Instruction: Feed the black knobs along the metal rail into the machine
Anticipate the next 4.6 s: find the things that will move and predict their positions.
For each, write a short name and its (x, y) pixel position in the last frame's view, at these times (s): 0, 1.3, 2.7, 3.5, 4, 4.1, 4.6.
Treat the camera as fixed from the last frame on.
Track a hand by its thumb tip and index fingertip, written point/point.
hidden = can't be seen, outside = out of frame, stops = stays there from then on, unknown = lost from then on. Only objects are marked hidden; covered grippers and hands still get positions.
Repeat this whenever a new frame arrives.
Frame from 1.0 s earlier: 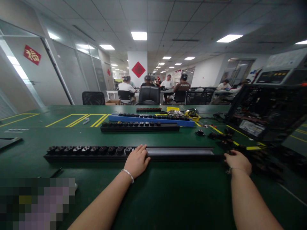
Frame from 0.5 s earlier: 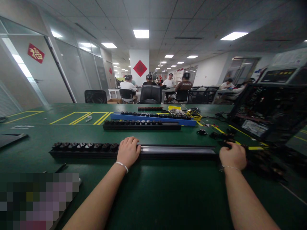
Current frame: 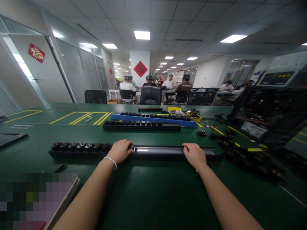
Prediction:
black knob with metal base: (131, 148) (136, 148) (139, 148) (142, 148) (143, 148) (145, 148) (147, 148)
left hand: (132, 150)/(132, 145) (137, 151)/(138, 145) (140, 150)/(138, 144) (142, 150)/(141, 144) (143, 151)/(141, 148) (144, 151)/(142, 148) (146, 151)/(144, 148)
right hand: (185, 148)/(182, 146) (184, 148)/(185, 154) stops

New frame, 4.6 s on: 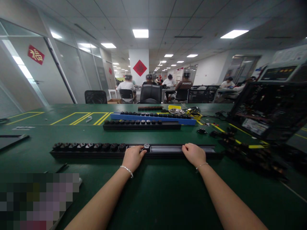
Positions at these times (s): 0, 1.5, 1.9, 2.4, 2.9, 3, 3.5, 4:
black knob with metal base: (147, 147) (155, 148) (156, 147) (159, 148) (160, 147) (160, 147) (162, 148) (164, 147)
left hand: (146, 150)/(144, 147) (151, 157)/(153, 149) (151, 158)/(154, 150) (152, 160)/(155, 150) stops
right hand: (184, 146)/(185, 153) (184, 145)/(185, 152) (168, 149)/(166, 145) (159, 150)/(159, 144) (158, 149)/(159, 145) (159, 148)/(160, 145) (160, 148)/(161, 144) (162, 148)/(163, 144)

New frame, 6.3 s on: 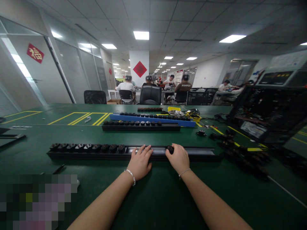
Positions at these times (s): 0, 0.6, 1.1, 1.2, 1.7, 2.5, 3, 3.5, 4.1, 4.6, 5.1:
black knob with metal base: (171, 149) (172, 149) (175, 150) (174, 150) (175, 150) (179, 150) (180, 150) (183, 149) (185, 149) (187, 149) (188, 149)
right hand: (169, 149)/(170, 146) (170, 149)/(172, 147) (172, 150)/(174, 147) (172, 150)/(174, 147) (172, 149)/(174, 147) (176, 149)/(178, 148) (178, 149)/(179, 148) (180, 149)/(182, 147) (182, 149)/(183, 148) (184, 150)/(186, 148) (185, 149)/(187, 148)

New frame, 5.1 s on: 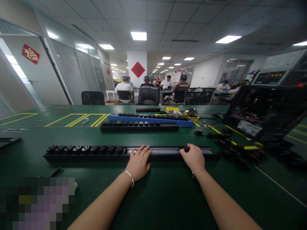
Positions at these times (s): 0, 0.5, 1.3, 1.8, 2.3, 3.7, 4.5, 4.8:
black knob with metal base: (186, 149) (188, 149) (190, 148) (193, 148) (196, 148) (203, 148) (206, 148) (206, 148)
right hand: (183, 149)/(186, 147) (184, 149)/(187, 147) (187, 148)/(190, 146) (190, 148)/(193, 146) (192, 148)/(196, 146) (199, 147)/(202, 147) (201, 147)/(205, 147) (201, 147)/(206, 147)

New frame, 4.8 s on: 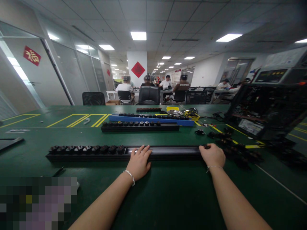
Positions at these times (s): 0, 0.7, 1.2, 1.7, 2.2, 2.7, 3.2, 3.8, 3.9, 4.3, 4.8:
black knob with metal base: (207, 147) (209, 147) (214, 148) (217, 148) (220, 148) (223, 148) (227, 151) hidden hidden hidden hidden
left hand: (149, 162)/(152, 151) (149, 163)/(153, 151) (149, 162)/(153, 151) (149, 162)/(153, 151) (149, 163)/(152, 152) (149, 162)/(152, 153) (149, 163)/(152, 152) (123, 149)/(120, 148) stops
right hand: (202, 146)/(206, 146) (203, 146)/(208, 146) (207, 146)/(212, 146) (210, 146)/(214, 146) (215, 147)/(220, 145) (218, 147)/(221, 144) (222, 151)/(224, 148) (224, 149)/(225, 146) (218, 146)/(219, 141) (185, 148)/(181, 146) (186, 148)/(181, 146)

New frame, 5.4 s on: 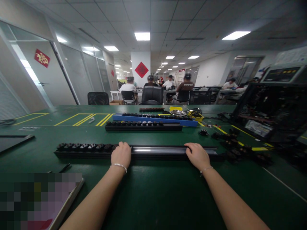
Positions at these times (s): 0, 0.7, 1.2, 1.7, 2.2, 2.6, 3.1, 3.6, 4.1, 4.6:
black knob with metal base: hidden hidden (133, 148) (134, 148) (137, 148) (139, 148) (141, 148) (143, 148) (144, 148) (147, 148)
left hand: (128, 147)/(125, 148) (132, 148)/(128, 146) (135, 148)/(131, 146) (135, 150)/(131, 149) (136, 150)/(134, 151) (137, 151)/(137, 150) (139, 151)/(139, 150) (141, 152)/(141, 149) (142, 153)/(141, 148) (143, 154)/(144, 149)

